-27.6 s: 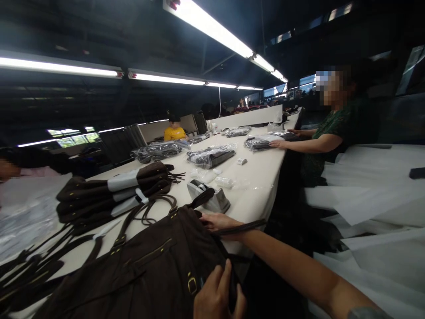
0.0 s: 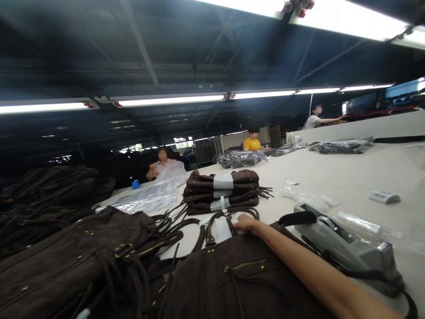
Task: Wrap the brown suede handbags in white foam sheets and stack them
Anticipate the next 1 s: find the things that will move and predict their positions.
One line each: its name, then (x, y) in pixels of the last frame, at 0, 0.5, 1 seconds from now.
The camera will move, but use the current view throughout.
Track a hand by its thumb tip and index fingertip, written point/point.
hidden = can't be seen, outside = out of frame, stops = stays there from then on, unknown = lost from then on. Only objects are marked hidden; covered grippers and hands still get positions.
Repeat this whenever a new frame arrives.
white foam sheet strip: (222, 229) (218, 211) (243, 282)
right hand: (231, 226)/(235, 226) (224, 212)/(227, 213) (252, 285)/(248, 279)

